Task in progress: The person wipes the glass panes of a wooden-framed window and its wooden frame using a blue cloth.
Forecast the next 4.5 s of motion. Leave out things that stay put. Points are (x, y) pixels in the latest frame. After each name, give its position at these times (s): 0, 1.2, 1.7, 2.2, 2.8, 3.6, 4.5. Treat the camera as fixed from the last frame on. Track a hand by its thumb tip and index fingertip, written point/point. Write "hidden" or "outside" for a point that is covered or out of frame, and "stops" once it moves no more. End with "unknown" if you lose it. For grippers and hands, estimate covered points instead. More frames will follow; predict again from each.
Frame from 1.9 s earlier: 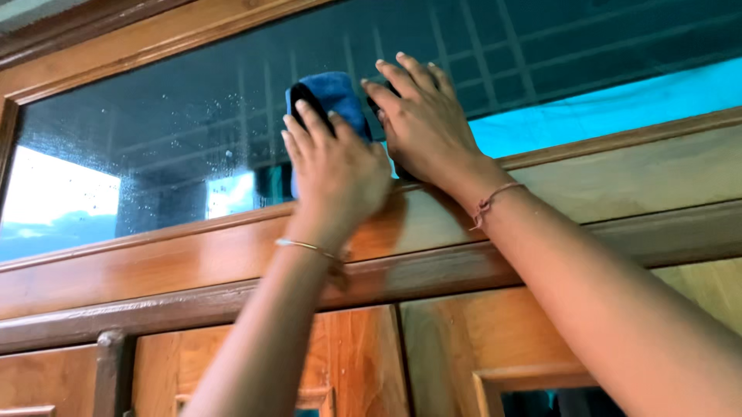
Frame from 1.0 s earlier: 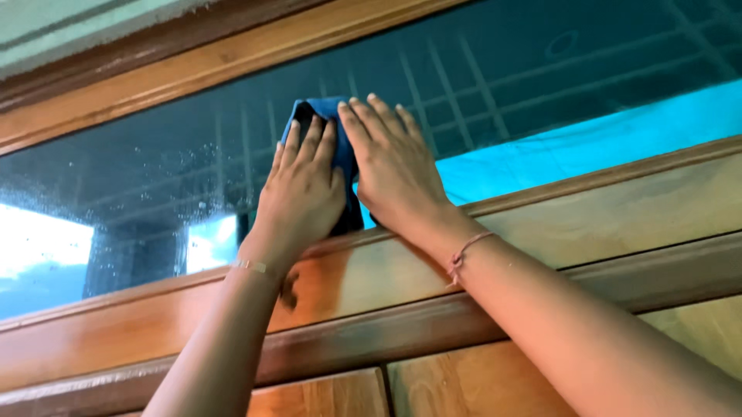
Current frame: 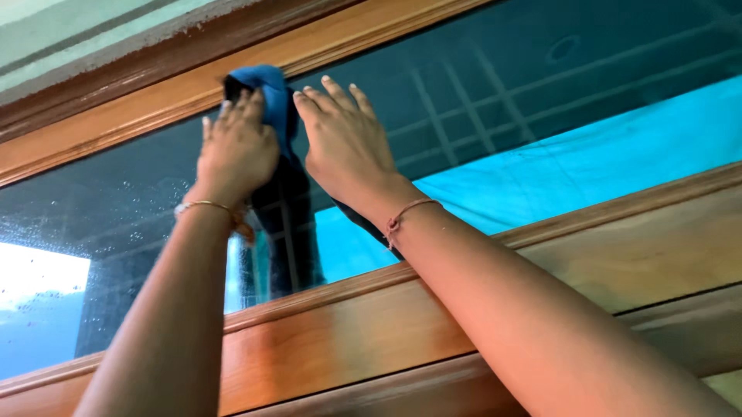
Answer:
blue microfiber cloth: (257, 110) (220, 204) (185, 205) (154, 240) (151, 229) (26, 282) outside
left hand: (266, 128)/(254, 88) (236, 229)/(218, 177) (214, 220)/(174, 172) (175, 269)/(143, 212) (173, 257)/(146, 200) (67, 338)/(40, 284) outside
right hand: (321, 133)/(301, 95) (284, 164)/(262, 124) (275, 169)/(233, 130) (268, 164)/(214, 122) (216, 227)/(189, 189) (52, 320)/(36, 274) (50, 321)/(31, 277)

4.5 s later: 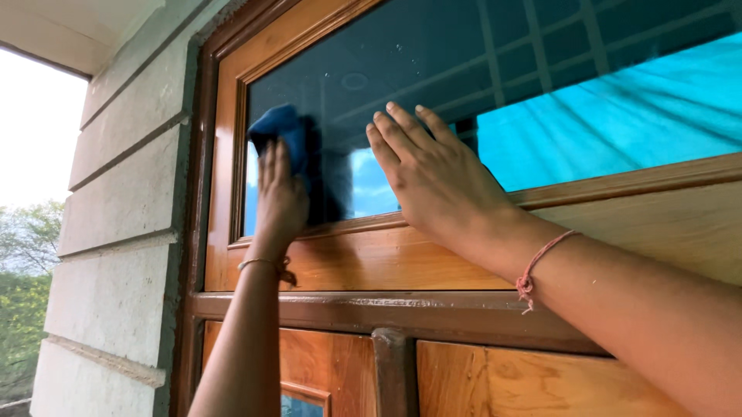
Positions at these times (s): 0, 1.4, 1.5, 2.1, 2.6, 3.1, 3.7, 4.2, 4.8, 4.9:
blue microfiber cloth: (279, 141) (247, 135) (244, 128) (252, 93) (278, 79) (319, 74) (363, 23) outside (425, 25) (424, 86)
left hand: (297, 178)/(279, 139) (252, 156)/(247, 126) (253, 151)/(242, 118) (257, 118)/(254, 82) (282, 106)/(283, 63) (341, 105)/(331, 58) (364, 72)/(376, 3) (408, 65)/(449, 6) (398, 84)/(431, 31) (392, 149)/(429, 103)
right hand: (396, 167)/(377, 123) (304, 248)/(307, 248) (305, 248)/(306, 248) (295, 246)/(296, 251) (316, 188)/(312, 179) (360, 84)/(385, 22) outside outside outside outside

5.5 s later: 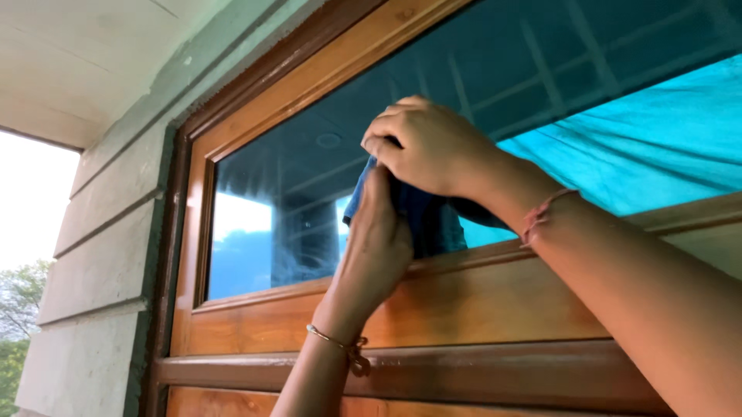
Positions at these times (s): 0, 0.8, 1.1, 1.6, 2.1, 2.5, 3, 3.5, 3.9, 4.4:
blue microfiber cloth: (392, 191) (476, 138) (458, 205) (612, 79) outside (681, 120) outside outside (661, 119) outside
left hand: (391, 218)/(389, 155) (431, 208)/(448, 163) (427, 231)/(425, 190) (596, 197)/(562, 138) (667, 198)/(592, 135) (657, 188)/(582, 127) (659, 192)/(584, 127) (609, 155)/(533, 104) (579, 122)/(506, 84) (657, 71)/(577, 33)
right hand: (376, 149)/(372, 145) (470, 180)/(464, 125) (482, 241)/(454, 210) (585, 137)/(561, 108) outside (691, 172)/(613, 179) outside outside/(724, 55) (702, 158)/(592, 181) (690, 1)/outside

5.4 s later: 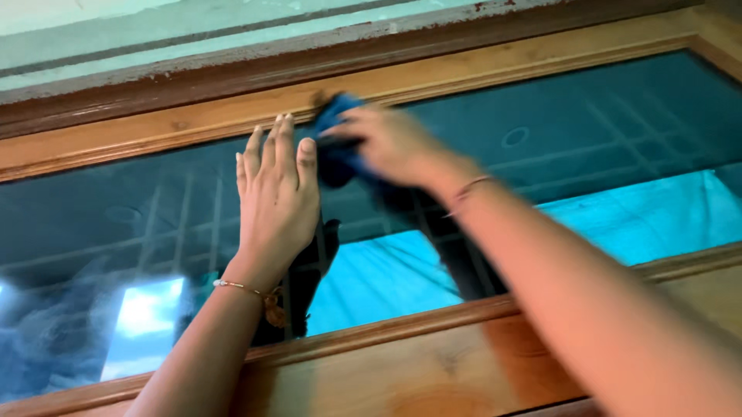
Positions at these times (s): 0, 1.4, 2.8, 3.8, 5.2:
blue microfiber cloth: (354, 137) (516, 196) outside outside hidden
left hand: (309, 142)/(288, 115) (510, 245)/(416, 186) outside outside unknown
right hand: (361, 145)/(333, 136) (535, 180)/(493, 142) outside outside outside

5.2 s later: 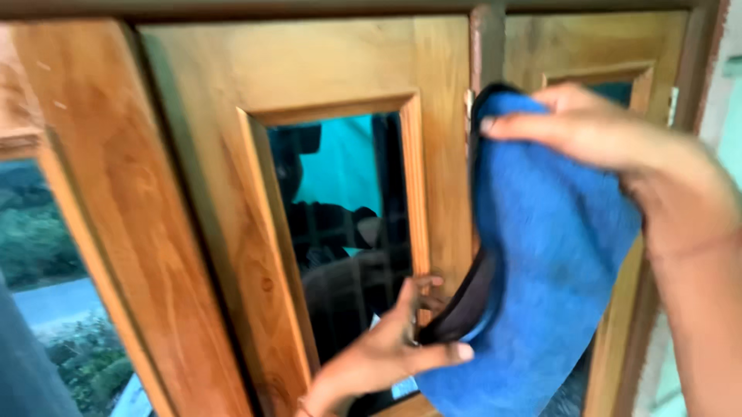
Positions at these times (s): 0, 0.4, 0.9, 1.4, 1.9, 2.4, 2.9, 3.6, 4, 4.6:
blue microfiber cloth: (539, 261) outside outside outside outside outside outside outside outside outside
left hand: (471, 363)/(447, 278) outside/(567, 404) outside outside outside outside outside outside outside outside
right hand: (492, 133)/(492, 151) (552, 345)/(545, 344) outside outside outside outside outside outside outside outside

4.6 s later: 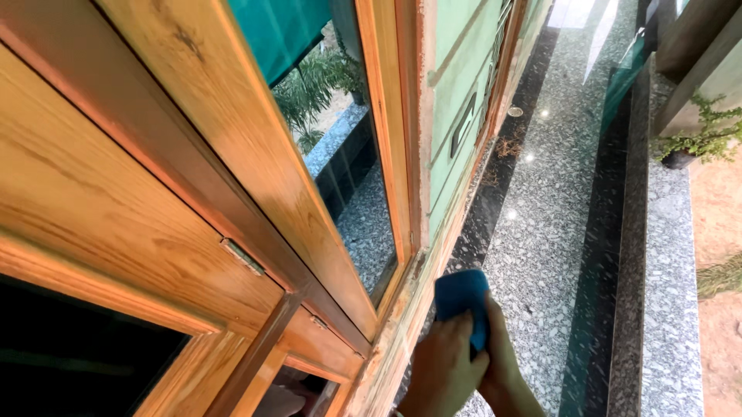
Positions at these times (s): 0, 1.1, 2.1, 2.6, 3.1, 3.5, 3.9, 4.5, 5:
blue microfiber cloth: (461, 307) (448, 296) outside hidden hidden hidden hidden hidden hidden
left hand: (479, 342)/(463, 306) (461, 294)/(417, 248) outside unknown
right hand: (492, 299)/(454, 304) (481, 289)/(445, 292) outside unknown

